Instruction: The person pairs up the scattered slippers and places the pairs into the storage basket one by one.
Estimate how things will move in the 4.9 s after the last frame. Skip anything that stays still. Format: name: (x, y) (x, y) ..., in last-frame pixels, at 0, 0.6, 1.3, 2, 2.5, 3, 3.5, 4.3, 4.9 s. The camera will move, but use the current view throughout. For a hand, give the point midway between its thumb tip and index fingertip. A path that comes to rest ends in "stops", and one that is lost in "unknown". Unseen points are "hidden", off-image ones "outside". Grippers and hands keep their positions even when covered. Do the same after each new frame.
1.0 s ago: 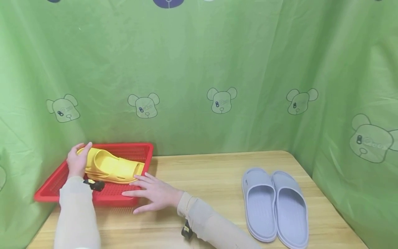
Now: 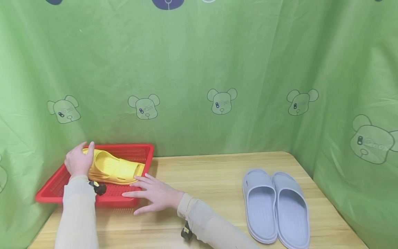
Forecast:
left hand: (101, 141) (107, 140) (117, 135) (126, 134) (131, 139) (137, 141) (144, 146) (158, 156) (171, 163)
right hand: (140, 203) (141, 203) (141, 203) (146, 202) (156, 200) (165, 199) (174, 200) (193, 199) (203, 203)

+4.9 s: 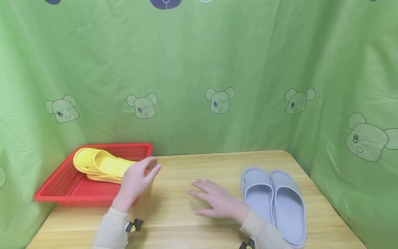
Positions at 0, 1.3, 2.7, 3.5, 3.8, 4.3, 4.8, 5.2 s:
left hand: (170, 162) (203, 183) (218, 197) (227, 190) (233, 187) (243, 184) (252, 181) (257, 178)
right hand: (201, 201) (228, 200) (276, 170) (283, 176) (283, 177) (284, 177) stops

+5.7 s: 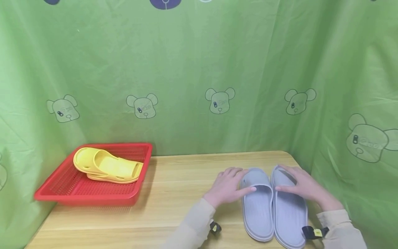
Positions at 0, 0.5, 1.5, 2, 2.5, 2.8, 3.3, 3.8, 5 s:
lavender-gray slipper: (257, 203) (258, 203) (258, 203) (256, 203) (254, 198) (251, 196) (246, 193) (241, 190) (226, 182)
lavender-gray slipper: (290, 206) (291, 204) (293, 201) (293, 201) (292, 198) (291, 196) (290, 193) (288, 192) (279, 183)
left hand: (262, 176) (268, 176) (275, 177) (272, 176) (267, 171) (263, 169) (257, 166) (251, 164) (230, 157)
right hand: (287, 175) (289, 174) (294, 172) (294, 171) (294, 170) (294, 169) (293, 167) (292, 167) (289, 162)

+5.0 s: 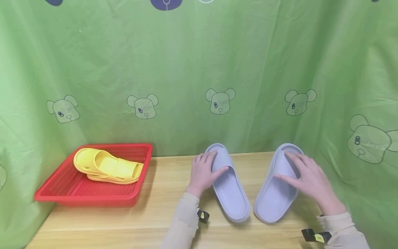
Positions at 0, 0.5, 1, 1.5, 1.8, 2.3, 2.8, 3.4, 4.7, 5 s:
lavender-gray slipper: (226, 183) (219, 178) (211, 174) (205, 173) (201, 170) (198, 168) stops
lavender-gray slipper: (280, 184) (276, 181) (271, 179) (265, 176) (261, 174) (254, 173) (251, 174) (247, 175) (243, 175) (242, 174)
left hand: (231, 157) (221, 155) (210, 152) (204, 151) (200, 149) (196, 149) stops
right hand: (291, 162) (289, 160) (287, 159) (285, 155) (281, 152) (275, 152) (272, 154) (269, 155) (264, 157) (263, 157)

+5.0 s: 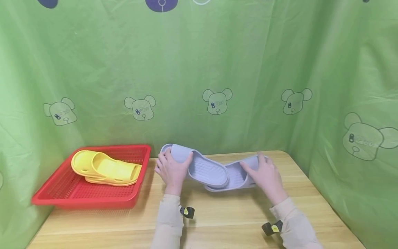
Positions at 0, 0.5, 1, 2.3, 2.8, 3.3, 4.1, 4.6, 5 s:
lavender-gray slipper: (195, 166) (195, 164) (200, 163) (207, 165) (210, 166) (211, 165) (214, 166) (219, 165) (220, 165)
lavender-gray slipper: (240, 174) (239, 172) (240, 172) (244, 173) (246, 173) stops
left hand: (191, 151) (192, 149) (197, 150) (203, 152) (205, 152) (206, 153) (209, 152) (213, 152) (214, 152)

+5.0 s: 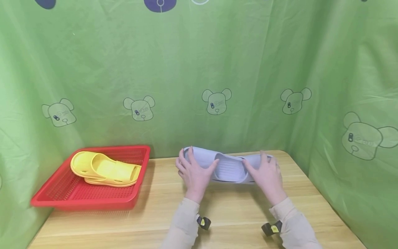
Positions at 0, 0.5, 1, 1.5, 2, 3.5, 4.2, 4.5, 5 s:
lavender-gray slipper: (220, 165) (222, 166) (229, 164) (234, 165) (236, 167) stops
lavender-gray slipper: (248, 171) (249, 170) (257, 168) (262, 167) (263, 167) (262, 167) (261, 167) stops
left hand: (214, 152) (217, 153) (224, 156) (228, 162) (228, 165) (232, 167) stops
right hand: (263, 155) (263, 154) (270, 154) (275, 152) (276, 151) (275, 152) (272, 152) stops

